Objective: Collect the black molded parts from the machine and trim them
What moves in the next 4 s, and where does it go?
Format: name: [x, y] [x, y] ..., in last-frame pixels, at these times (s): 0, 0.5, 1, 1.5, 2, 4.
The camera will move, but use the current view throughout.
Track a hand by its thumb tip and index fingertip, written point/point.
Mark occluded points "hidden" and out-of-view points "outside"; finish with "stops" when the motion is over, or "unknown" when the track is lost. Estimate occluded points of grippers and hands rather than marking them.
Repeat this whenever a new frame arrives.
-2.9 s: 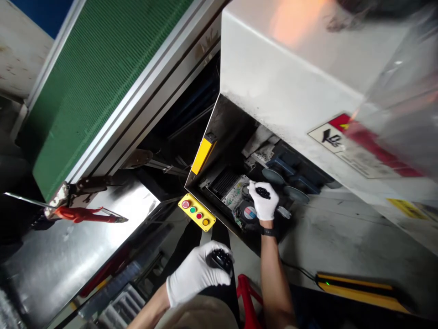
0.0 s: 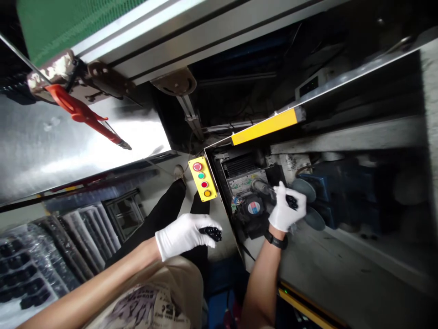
black molded part: [211, 234] [210, 236] [125, 211] [59, 193] [26, 140] hidden
black molded part: [292, 202] [290, 198] [170, 184] [63, 171] outside hidden
left hand: [217, 247]/[221, 234] [220, 257]/[222, 238] unknown

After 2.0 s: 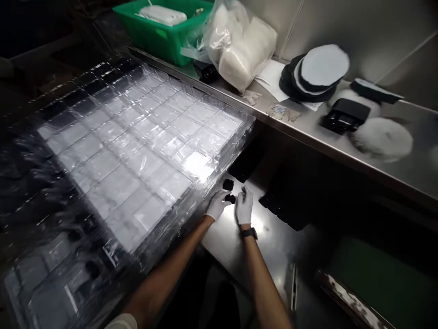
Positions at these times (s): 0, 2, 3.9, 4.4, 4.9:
left hand: [229, 205]/[232, 195] [246, 239]/[243, 233] unknown
right hand: [237, 196]/[241, 188] [280, 290]/[282, 289] unknown

